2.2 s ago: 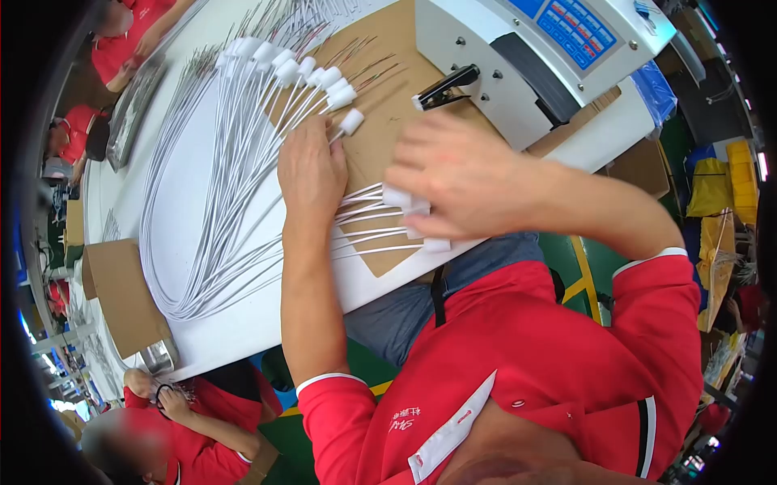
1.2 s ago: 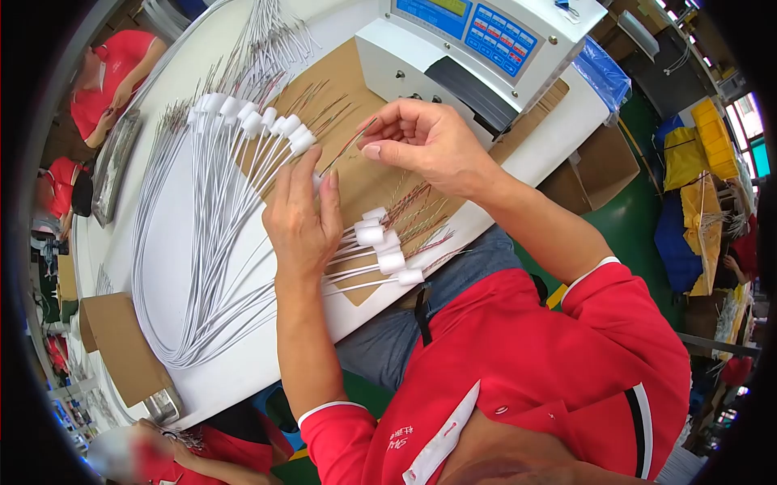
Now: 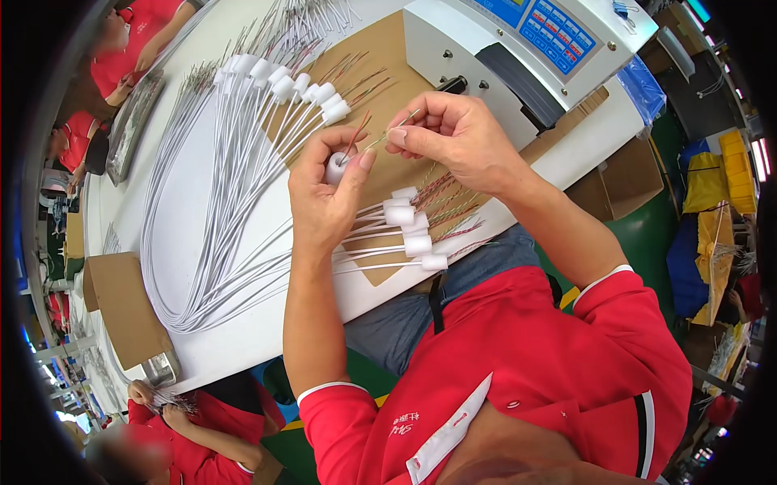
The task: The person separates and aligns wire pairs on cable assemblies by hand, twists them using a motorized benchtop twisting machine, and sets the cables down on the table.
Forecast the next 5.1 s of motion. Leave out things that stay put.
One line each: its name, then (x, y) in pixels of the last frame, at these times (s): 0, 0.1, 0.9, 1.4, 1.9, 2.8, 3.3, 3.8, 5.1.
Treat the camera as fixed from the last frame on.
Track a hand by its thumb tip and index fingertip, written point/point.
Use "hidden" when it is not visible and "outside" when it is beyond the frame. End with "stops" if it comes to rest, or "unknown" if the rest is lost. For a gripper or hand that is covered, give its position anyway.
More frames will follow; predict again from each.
white cable with cylindrical cap: (336, 167) (336, 169) (341, 171) (348, 174) (344, 175) (360, 164) (357, 163) (355, 163) (348, 147)
left hand: (369, 156)/(358, 134) (373, 159)/(360, 137) (371, 153)/(366, 148) (380, 156)/(377, 141) (369, 146)/(371, 139) (383, 140)/(383, 131) (381, 138)/(382, 131) (380, 137)/(380, 130) (370, 125)/(369, 126)
right hand: (396, 133)/(391, 133) (393, 134)/(391, 135) (392, 151)/(385, 122) (361, 161)/(342, 135) (450, 99)/(434, 76) (450, 96)/(452, 94) (449, 94)/(450, 84) (442, 99)/(439, 62) (452, 104)/(445, 79)

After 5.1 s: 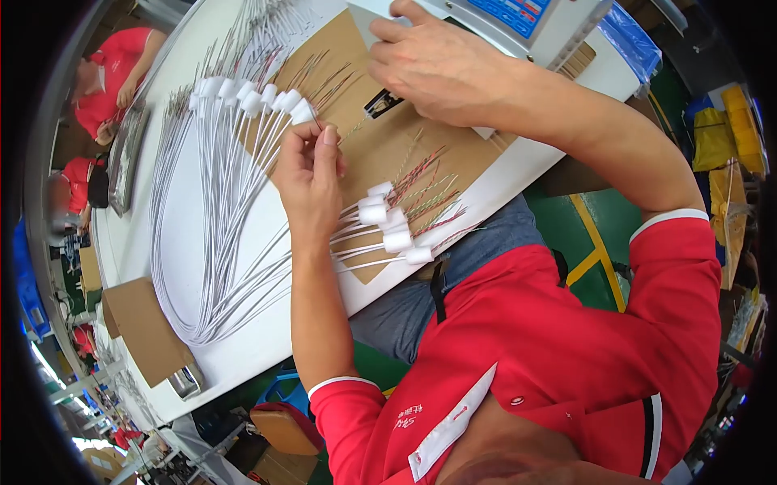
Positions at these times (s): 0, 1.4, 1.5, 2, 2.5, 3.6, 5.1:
white cable with cylindrical cap: (312, 155) (333, 165) (332, 166) (334, 161) (326, 163) (354, 176) (362, 181)
bunch of white capped cables: (289, 103) (289, 103) (289, 103) (289, 103) (289, 103) (289, 103) (278, 91)
left hand: (329, 130)/(330, 130) (351, 134)/(350, 128) (350, 134)/(350, 129) (356, 134)/(353, 127) (348, 160)/(337, 149) (369, 179)/(354, 168) (250, 161)/(235, 157)
right hand: (411, 92)/(399, 67) (409, 87)/(401, 72) (406, 85)/(393, 63) (391, 97)/(386, 54) (410, 107)/(397, 67) (380, 242)/(367, 224) (394, 100)/(387, 75)

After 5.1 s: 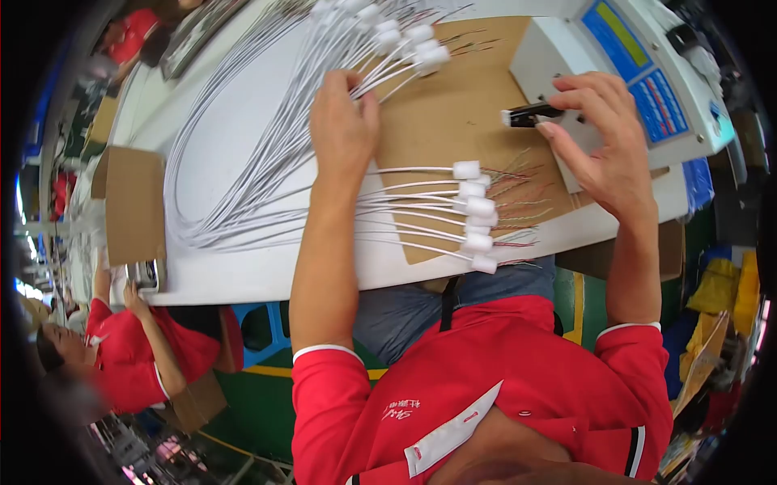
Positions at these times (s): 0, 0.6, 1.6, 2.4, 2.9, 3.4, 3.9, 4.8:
white cable with cylindrical cap: hidden hidden (431, 68) (448, 102) (456, 103) stops
bunch of white capped cables: (421, 47) (411, 46) (411, 51) (435, 79) (437, 85) (417, 52) stops
left hand: (366, 90)/(353, 78) (354, 95)/(346, 90) (357, 97)/(352, 88) (385, 109)/(375, 108) (384, 105)/(377, 100) (355, 90)/(350, 81) (401, 103)/(394, 97) (423, 120)/(417, 110)
right hand: (555, 125)/(563, 105) (566, 118)/(571, 92) (564, 117)/(574, 94) (560, 117)/(575, 98) (564, 115)/(578, 99) (564, 115)/(578, 100) (561, 111)/(569, 92) (561, 113)/(576, 97)

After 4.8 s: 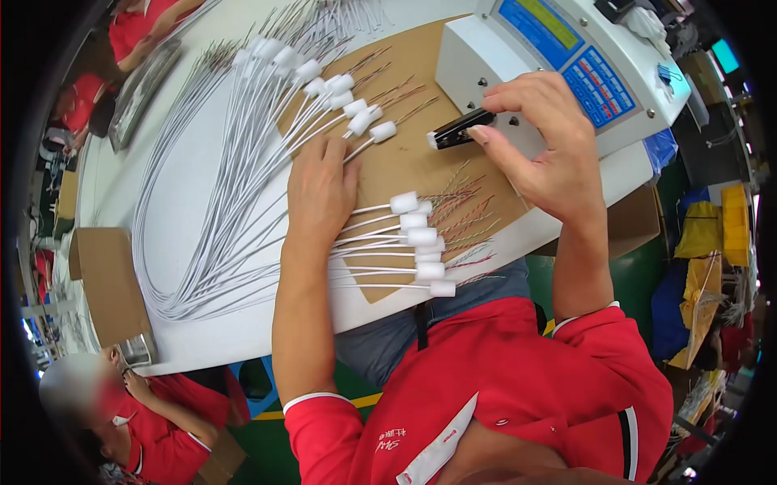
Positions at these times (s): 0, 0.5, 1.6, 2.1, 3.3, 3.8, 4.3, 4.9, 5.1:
white cable with cylindrical cap: (382, 131) (380, 143) (385, 175) (373, 166) (366, 174) (364, 175) (363, 173) (358, 184) (359, 185)
left hand: (353, 160)/(344, 151) (340, 154)/(336, 147) (379, 176)/(366, 139) (387, 168)/(369, 126) (392, 167)/(372, 128) (392, 165)/(370, 128) (383, 164)/(371, 132) (377, 167)/(382, 158) (376, 166)/(393, 163)
right hand: (484, 129)/(497, 108) (478, 140)/(493, 117) (416, 159)/(413, 157) (429, 146)/(423, 112) (418, 147)/(413, 105) (420, 148)/(415, 101) (425, 137)/(423, 101) stops

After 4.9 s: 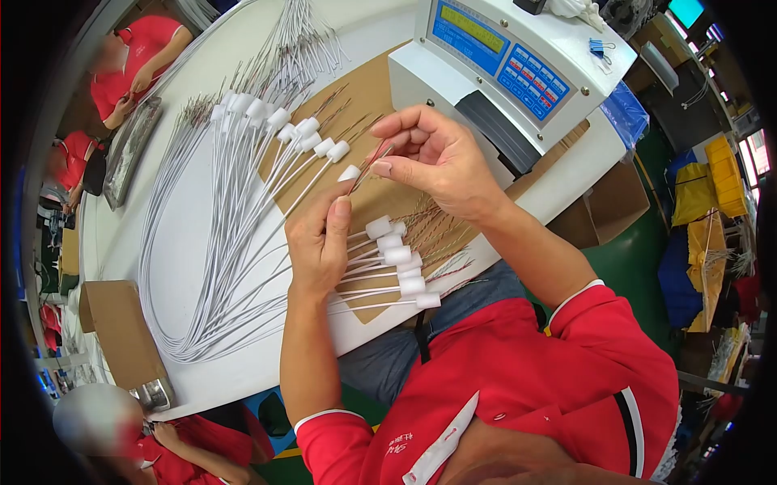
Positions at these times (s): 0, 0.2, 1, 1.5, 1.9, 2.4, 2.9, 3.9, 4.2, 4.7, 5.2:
white cable with cylindrical cap: (330, 216) (331, 217) (319, 216) (329, 219) (326, 220) (312, 228) (329, 232) (350, 209) stops
left hand: (344, 199)/(350, 189) (342, 198)/(359, 193) (349, 205)/(341, 201) (349, 202)/(345, 198) (344, 194)/(342, 191) (333, 199)/(339, 193) (349, 204)/(357, 190) (371, 185)/(370, 181) stops
right hand: (379, 167)/(371, 131) (379, 169)/(372, 135) (390, 186)/(382, 167) (348, 208)/(334, 181) (384, 165)/(374, 118) (380, 202)/(373, 189) (398, 193)/(402, 180) (435, 143)/(436, 144) (433, 143)/(435, 144) (425, 138)/(421, 122) (420, 127)/(418, 114)

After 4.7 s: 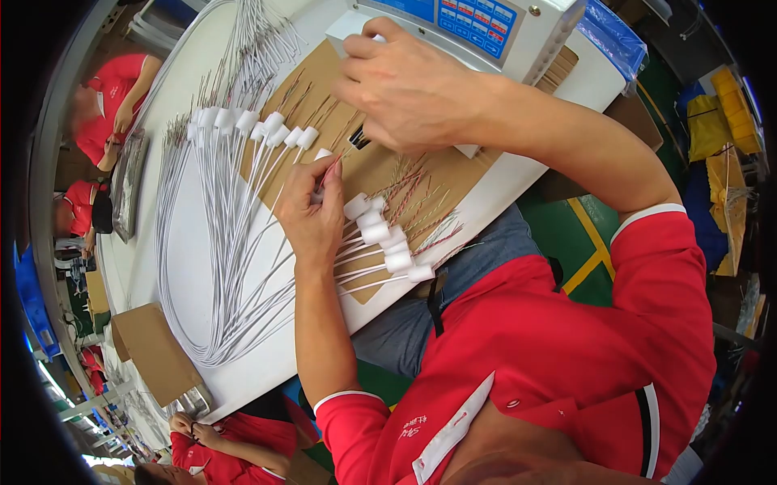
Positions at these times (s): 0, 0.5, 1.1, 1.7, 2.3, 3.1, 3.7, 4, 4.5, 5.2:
left hand: (335, 163)/(331, 159) (335, 163)/(334, 160) (298, 166)/(311, 162) (299, 163)/(309, 165) (303, 163)/(313, 167) (301, 164)/(312, 165) (302, 162)/(313, 166) (307, 164)/(315, 166) (325, 164)/(325, 164) (342, 169)/(343, 159)
right hand: (376, 108)/(367, 92) (364, 99)/(359, 85) (365, 116)/(365, 92) (342, 176)/(333, 154) (338, 175)/(328, 166) (347, 163)/(335, 156) (342, 163)/(324, 160) (355, 149)/(344, 140) (391, 105)/(386, 100) (391, 111)/(389, 108)

